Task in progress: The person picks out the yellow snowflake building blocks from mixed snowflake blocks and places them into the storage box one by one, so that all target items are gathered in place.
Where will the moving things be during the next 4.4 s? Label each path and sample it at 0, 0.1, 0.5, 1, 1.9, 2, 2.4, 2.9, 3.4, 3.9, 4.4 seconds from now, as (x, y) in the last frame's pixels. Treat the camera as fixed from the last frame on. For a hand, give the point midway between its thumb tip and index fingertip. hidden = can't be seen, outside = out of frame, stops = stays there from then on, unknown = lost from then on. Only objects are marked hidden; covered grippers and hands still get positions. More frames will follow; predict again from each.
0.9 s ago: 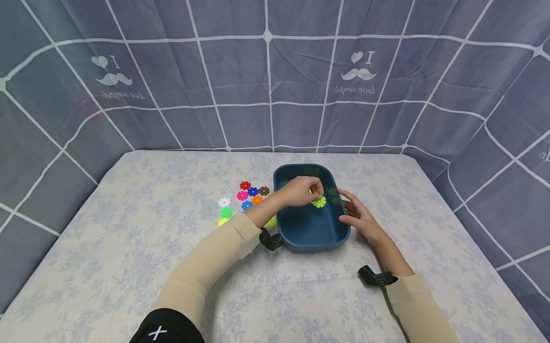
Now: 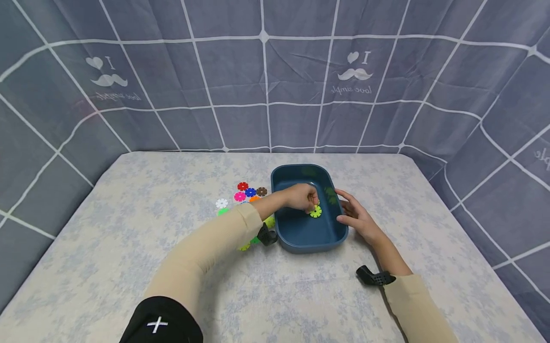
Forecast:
left hand: (313, 208) (313, 209) (313, 208) (314, 210) (312, 212) (312, 212) (312, 207) (305, 197) (294, 191) (280, 187) (267, 192)

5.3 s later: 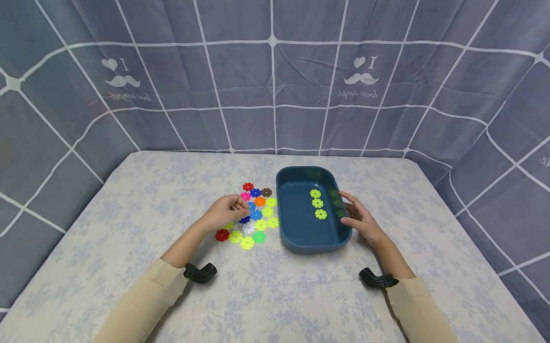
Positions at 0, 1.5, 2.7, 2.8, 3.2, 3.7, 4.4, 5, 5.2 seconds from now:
yellow snowflake block: (229, 227) (228, 223) (227, 223) (227, 223) (227, 223) (229, 222) (249, 211) (264, 206) (271, 206)
left hand: (245, 211) (222, 223) (219, 222) (219, 222) (220, 222) (223, 219) (241, 209) (260, 203) (266, 203)

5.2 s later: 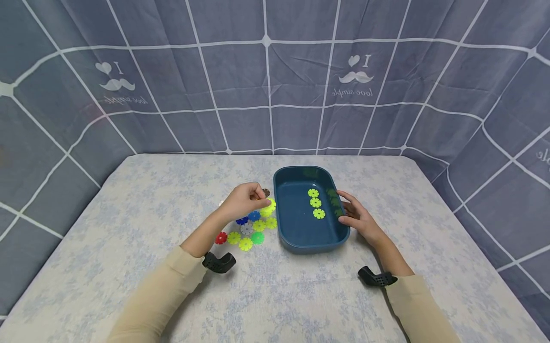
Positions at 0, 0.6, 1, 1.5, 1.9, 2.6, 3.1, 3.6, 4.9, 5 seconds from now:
yellow snowflake block: (268, 207) (286, 206) (298, 206) (309, 208) (316, 211) (321, 221) stops
left hand: (264, 204) (281, 203) (294, 204) (305, 205) (313, 207) (320, 218) stops

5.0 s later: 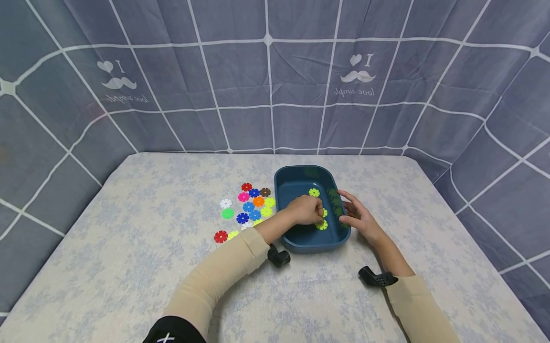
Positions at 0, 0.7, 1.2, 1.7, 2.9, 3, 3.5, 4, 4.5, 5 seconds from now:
left hand: (320, 220) (315, 207) (306, 201) (286, 198) (246, 213) (244, 215) (235, 225) (234, 236) (234, 237) (232, 233)

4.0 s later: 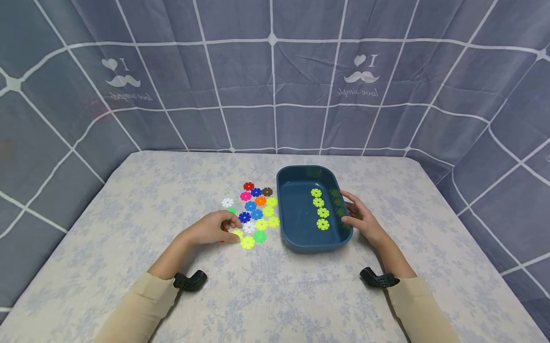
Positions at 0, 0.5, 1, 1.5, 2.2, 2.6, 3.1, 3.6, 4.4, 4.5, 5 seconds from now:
yellow snowflake block: (237, 234) (237, 235) (235, 231) (235, 232) (239, 227) (251, 217) (265, 211) (276, 208) (294, 212) (298, 213) (309, 217)
left hand: (236, 235) (236, 237) (234, 232) (234, 227) (239, 221) (251, 212) (265, 205) (277, 202) (296, 206) (299, 208) (311, 212)

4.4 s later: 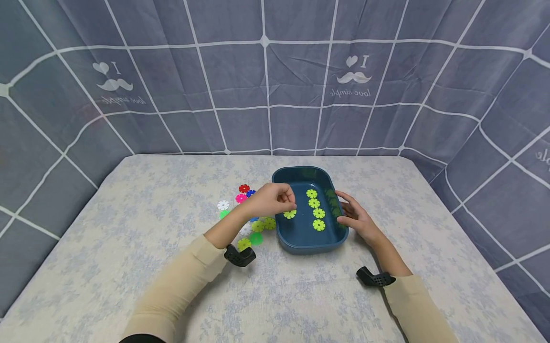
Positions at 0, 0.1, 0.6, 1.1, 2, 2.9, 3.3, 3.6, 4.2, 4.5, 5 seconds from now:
yellow snowflake block: (290, 212) (293, 214) (304, 218) (313, 225) (322, 232) (324, 238) stops
left hand: (291, 207) (294, 209) (307, 213) (316, 219) (326, 229) (326, 234) (325, 234) (326, 234) (326, 231) (321, 221) (305, 206)

